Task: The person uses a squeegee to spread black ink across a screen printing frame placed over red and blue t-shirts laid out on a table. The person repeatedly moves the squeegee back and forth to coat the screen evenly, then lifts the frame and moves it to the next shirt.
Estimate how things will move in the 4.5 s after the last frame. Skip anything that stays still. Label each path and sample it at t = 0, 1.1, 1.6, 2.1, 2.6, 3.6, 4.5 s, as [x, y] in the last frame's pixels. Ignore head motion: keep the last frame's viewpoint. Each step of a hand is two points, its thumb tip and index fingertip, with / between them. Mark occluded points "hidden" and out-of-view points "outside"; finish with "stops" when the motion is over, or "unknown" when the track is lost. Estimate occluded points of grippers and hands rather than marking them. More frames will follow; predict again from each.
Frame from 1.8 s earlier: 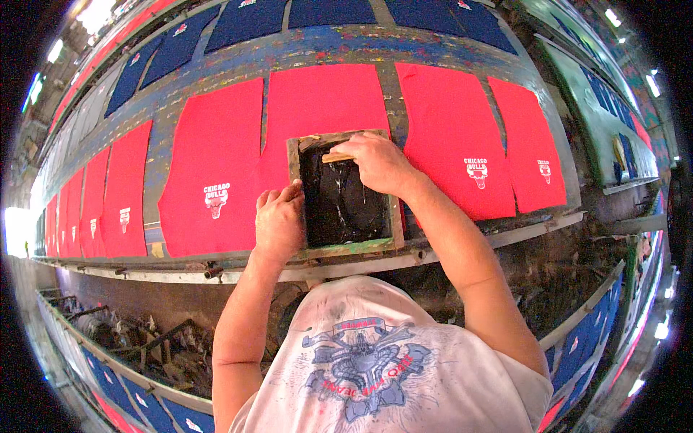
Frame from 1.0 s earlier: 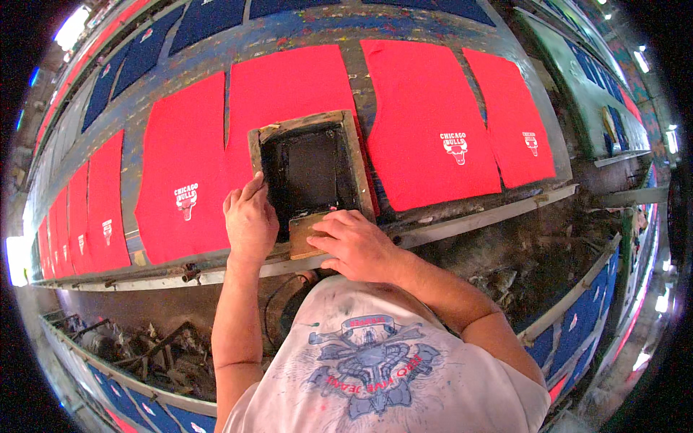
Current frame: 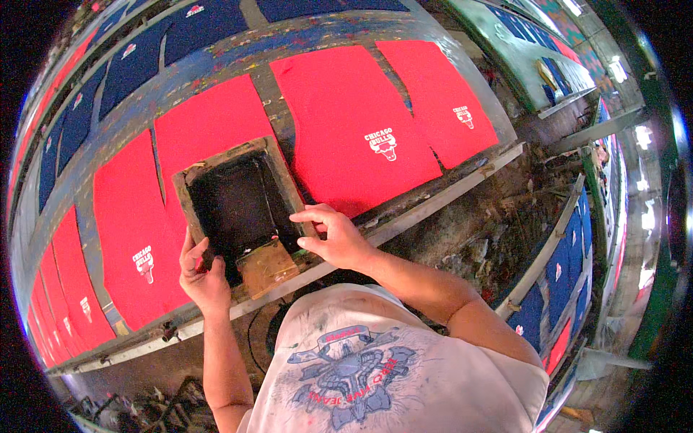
wooden screen printing frame: [243, 212] [380, 151] stops
wooden squeegee: [266, 267] [266, 267] [266, 267] [266, 267] [266, 267] [381, 137] [379, 126]
left hand: [215, 261]/[206, 241] [353, 192]/[355, 185] [354, 193]/[356, 187] [354, 193]/[355, 187] [354, 193]/[354, 186] [359, 183]/[348, 166] [358, 183]/[348, 167]
right hand: [301, 243]/[293, 218] [431, 181]/[426, 166] [431, 181]/[423, 167] [430, 180]/[425, 162] [432, 179]/[429, 163] [394, 136]/[380, 132] [391, 127]/[374, 124]

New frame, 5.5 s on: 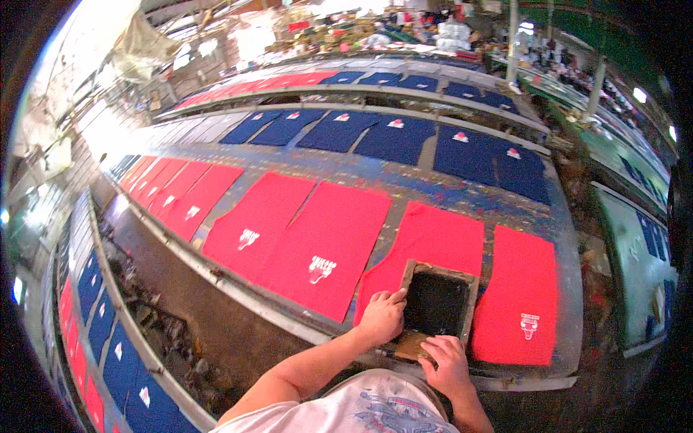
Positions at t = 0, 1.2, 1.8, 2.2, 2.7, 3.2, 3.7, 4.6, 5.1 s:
wooden screen printing frame: [435, 312] [468, 301] [519, 328] stops
wooden squeegee: [414, 346] [527, 361] [527, 361] [527, 361] [527, 361] [527, 361] [523, 362] [524, 319] [515, 356]
left hand: [398, 318]/[404, 303] [423, 320]/[435, 306] [491, 347]/[497, 341] [489, 346]/[493, 343] [490, 345]/[494, 342] [491, 344]/[495, 341] [491, 345]/[493, 342] [490, 345]/[493, 335] [494, 337]/[499, 321]
right hand: [420, 363]/[424, 346] [483, 352]/[493, 335] [535, 371]/[538, 357] [535, 370]/[538, 356] [535, 368]/[540, 354] [536, 366]/[540, 352] [526, 377]/[531, 365] [536, 323]/[530, 316] [529, 362]/[523, 351]

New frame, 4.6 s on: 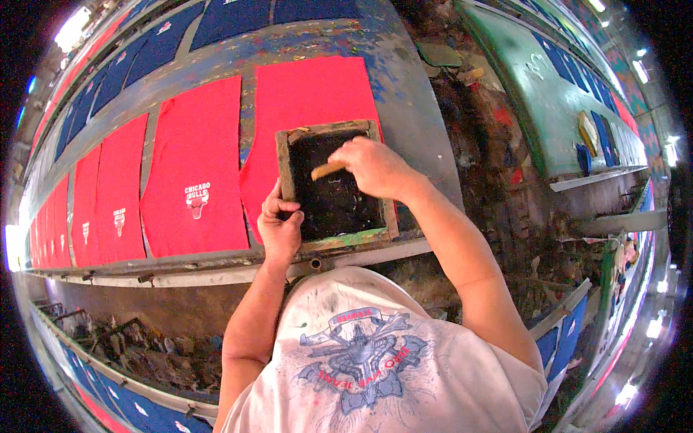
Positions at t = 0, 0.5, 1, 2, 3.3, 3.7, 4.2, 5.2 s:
wooden screen printing frame: [336, 184] [335, 184] [336, 184] [339, 183] [560, 236] [575, 256] [584, 275] [576, 336]
wooden squeegee: [331, 168] [335, 220] [332, 163] [589, 306] stops
left hand: [300, 213]/[295, 202] [293, 205]/[290, 183] [295, 203]/[293, 183] [304, 213]/[302, 189] [526, 214]/[526, 206] [556, 225]/[555, 219] [575, 241]/[576, 243] [580, 312]/[580, 310]
right hand: [350, 170]/[335, 163] [356, 227]/[337, 216] [358, 169]/[334, 159] [390, 216]/[391, 195] [551, 297]/[560, 280] [564, 295]/[570, 284] [572, 296]/[577, 296] [573, 329]/[571, 340]

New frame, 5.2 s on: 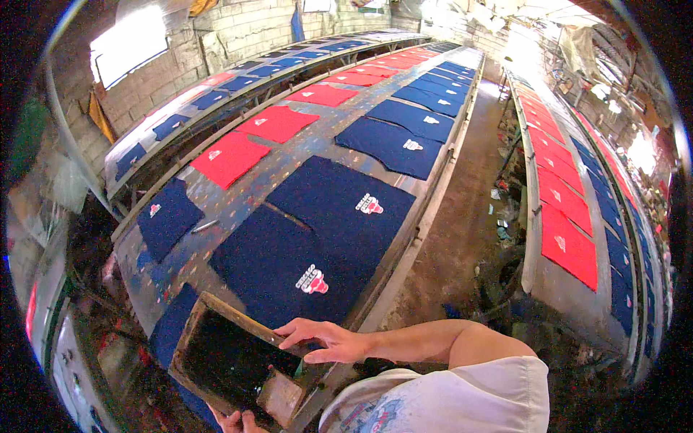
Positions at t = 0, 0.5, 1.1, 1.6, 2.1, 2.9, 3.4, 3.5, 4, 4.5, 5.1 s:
wooden screen printing frame: [238, 366] [203, 425] [172, 377] [231, 386] [187, 387] [223, 390] [237, 386] [238, 386] [241, 387] stops
wooden squeegee: [279, 396] [279, 396] [279, 396] [279, 396] [279, 396] [279, 396] [279, 396] [279, 396] [279, 396] [279, 396] [253, 421]
left hand: [245, 410]/[242, 413] outside [183, 417]/[174, 416] [235, 421]/[230, 419] [188, 413]/[181, 410] [229, 422]/[223, 420] [243, 421]/[239, 419] stops
right hand: [305, 364]/[281, 348] outside/[243, 431] [230, 390]/[210, 354] [293, 394]/[274, 366] [237, 388]/[225, 353] [279, 401]/[261, 377] [292, 394]/[278, 368] [294, 392]/[279, 367] [295, 392]/[281, 365] [297, 396]/[277, 376] [298, 427]/[275, 425]

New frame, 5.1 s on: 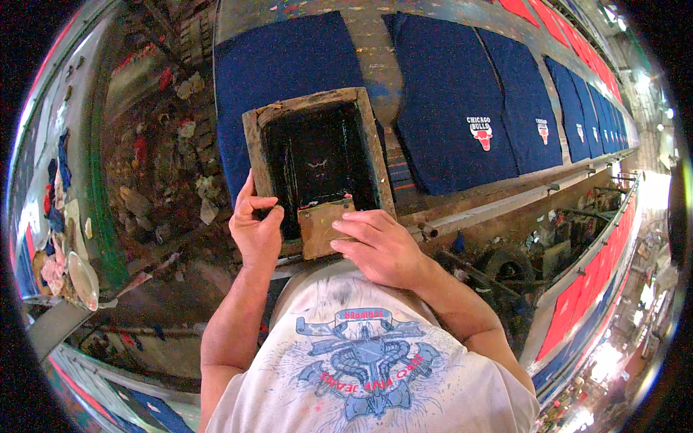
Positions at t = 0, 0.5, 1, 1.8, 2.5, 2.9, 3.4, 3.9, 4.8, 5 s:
wooden screen printing frame: [316, 165] [317, 164] [320, 170] [318, 170] [317, 163] [324, 139] [472, 129] [479, 135] stops
wooden squeegee: [327, 228] [326, 223] [310, 156] [320, 184] [495, 187] stops
left hand: [276, 207]/[275, 203] [276, 208]/[274, 205] [279, 208]/[277, 206] [279, 205]/[278, 201] [276, 199]/[278, 197] [267, 193]/[267, 193] [425, 168]/[434, 158] [443, 169]/[449, 166] stops
right hand: [353, 259]/[335, 244] [339, 240]/[320, 223] [336, 163]/[308, 155] [343, 193]/[312, 184] [369, 206]/[378, 165] [395, 213]/[400, 168] [510, 191]/[509, 163] [517, 190]/[513, 165] stops

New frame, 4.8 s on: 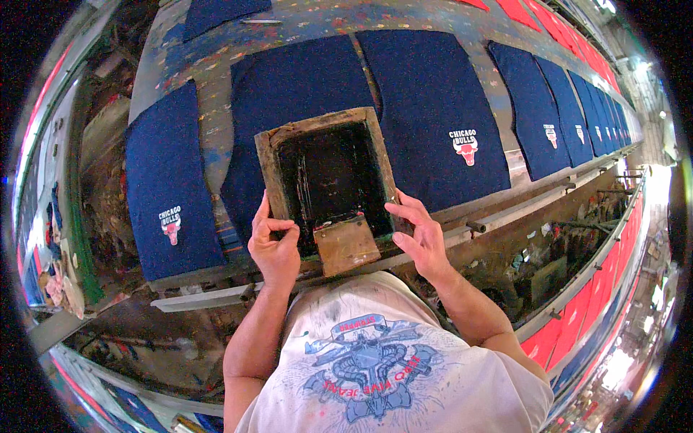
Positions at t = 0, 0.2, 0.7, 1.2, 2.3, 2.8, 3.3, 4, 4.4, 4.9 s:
wooden screen printing frame: [329, 182] [329, 182] [329, 181] [327, 180] [328, 188] [327, 186] [330, 186] [327, 176] [425, 149] [461, 151]
wooden squeegee: [346, 245] [346, 245] [346, 245] [343, 244] [320, 174] [331, 206] [330, 214] [482, 203] stops
left hand: [293, 225]/[291, 226] [293, 224]/[291, 224] [290, 223]/[288, 224] [290, 221]/[286, 221] [281, 212]/[272, 191] [280, 208]/[273, 191] [286, 208]/[277, 190] [281, 219]/[277, 189] [376, 194]/[379, 174] [427, 188]/[433, 177]
right hand: [392, 238]/[389, 206] [392, 237]/[388, 205] [389, 234]/[388, 201] [369, 258]/[359, 243] [345, 181]/[323, 172] [358, 201]/[333, 197] [350, 227]/[326, 213] [385, 228]/[386, 194] [474, 204]/[474, 179] [503, 198]/[500, 180]

